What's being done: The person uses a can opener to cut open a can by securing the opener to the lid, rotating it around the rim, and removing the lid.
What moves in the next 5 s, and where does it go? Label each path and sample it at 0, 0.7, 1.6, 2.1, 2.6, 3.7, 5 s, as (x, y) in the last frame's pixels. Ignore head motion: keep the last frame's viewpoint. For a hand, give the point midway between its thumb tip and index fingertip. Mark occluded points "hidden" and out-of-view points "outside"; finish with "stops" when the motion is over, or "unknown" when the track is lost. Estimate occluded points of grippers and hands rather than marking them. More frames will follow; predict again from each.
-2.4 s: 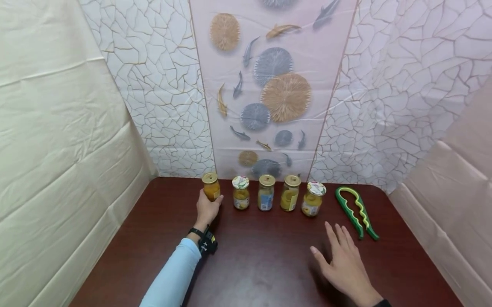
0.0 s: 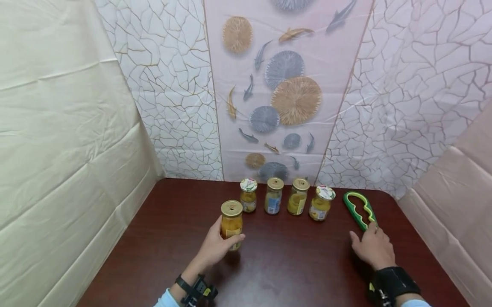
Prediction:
glass jar of orange fruit: (232, 227) (237, 235) (233, 236) (235, 236) (237, 237) (238, 238) (247, 234)
gold metal jar lid: (231, 208) (238, 217) (234, 218) (237, 218) (240, 220) (241, 222) (250, 219)
green and yellow jar opener: (362, 213) (362, 213) (363, 214) (363, 214) (363, 215) (369, 204) (306, 203)
left hand: (246, 222) (250, 229) (247, 228) (249, 229) (251, 233) (251, 236) (259, 233)
right hand: (367, 225) (376, 229) (376, 230) (376, 232) (377, 232) (378, 221) (328, 211)

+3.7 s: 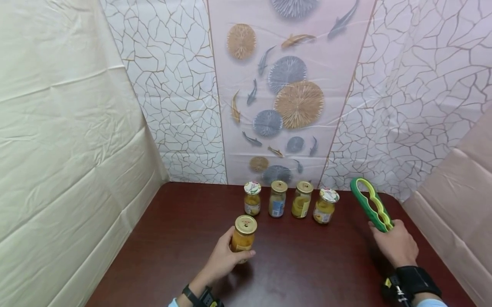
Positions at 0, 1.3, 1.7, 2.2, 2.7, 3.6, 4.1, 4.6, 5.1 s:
glass jar of orange fruit: (243, 240) (252, 236) (262, 237) (262, 239) (262, 241) (261, 246) (260, 247) (262, 248) (262, 251)
gold metal jar lid: (246, 224) (255, 221) (268, 220) (269, 221) (270, 223) (268, 228) (269, 229) (270, 230) (270, 233)
green and yellow jar opener: (373, 206) (310, 205) (273, 216) (268, 220) (268, 222) (267, 227) (267, 228) (268, 230) (268, 232)
left hand: (256, 238) (264, 236) (274, 235) (274, 234) (275, 236) (274, 241) stops
right hand: (383, 223) (332, 213) (300, 217) (295, 218) (298, 230) (300, 237) stops

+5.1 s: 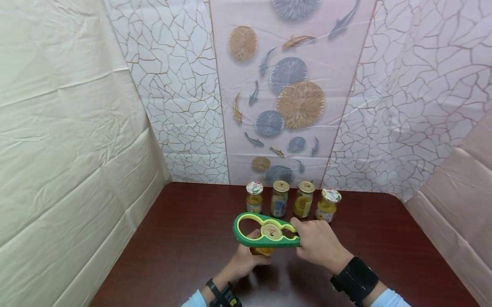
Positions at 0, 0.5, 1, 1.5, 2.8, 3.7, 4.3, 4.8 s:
glass jar of orange fruit: (264, 250) (263, 253) (265, 253) (264, 252) (234, 239) (227, 234) (227, 231) (228, 229)
gold metal jar lid: (271, 232) (270, 234) (271, 234) (272, 233) (289, 236) stops
green and yellow jar opener: (270, 231) (269, 234) (270, 234) (271, 233) (287, 236) stops
left hand: (274, 241) (277, 246) (278, 245) (274, 242) (248, 236) (240, 230) stops
right hand: (302, 237) (303, 236) (306, 236) (304, 236) (317, 242) stops

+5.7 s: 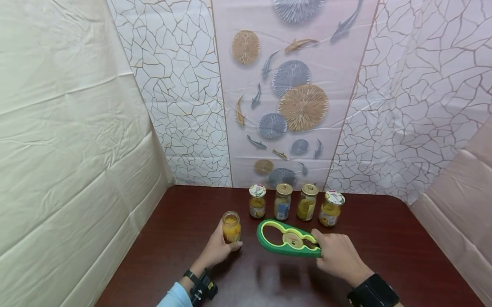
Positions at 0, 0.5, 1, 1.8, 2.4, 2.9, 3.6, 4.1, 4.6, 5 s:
glass jar of orange fruit: (231, 229) (232, 226) (232, 224) (232, 218) (230, 212) (228, 203) stops
left hand: (242, 228) (242, 225) (242, 223) (242, 219) (239, 212) (237, 205) stops

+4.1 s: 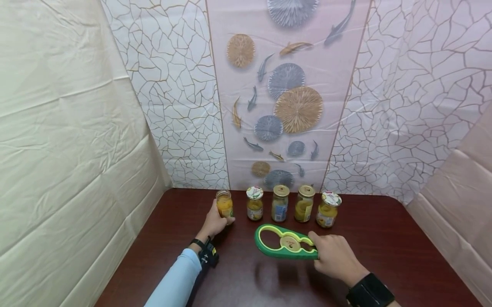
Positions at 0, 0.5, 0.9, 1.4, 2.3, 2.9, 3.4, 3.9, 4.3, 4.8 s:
left hand: (234, 207) (234, 207) (234, 208) (234, 208) (233, 209) (233, 209) (233, 210) (234, 211) (230, 213) (238, 235)

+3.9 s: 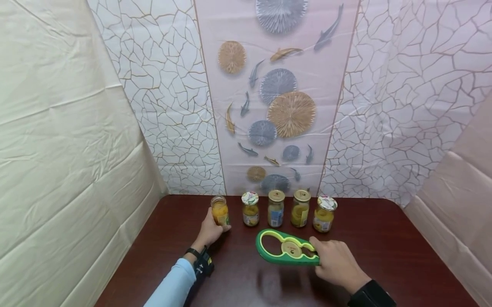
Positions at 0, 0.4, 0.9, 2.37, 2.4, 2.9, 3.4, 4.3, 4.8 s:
gold metal jar lid: (291, 249) (293, 249) (292, 249) (276, 259) (275, 259) stops
green and yellow jar opener: (289, 248) (291, 248) (289, 249) (274, 259) stops
left hand: (229, 216) (225, 218) (233, 241) (274, 260) (274, 260) (277, 251) (279, 249) (280, 255) (278, 249)
right hand: (317, 253) (319, 254) (319, 253) (305, 260) stops

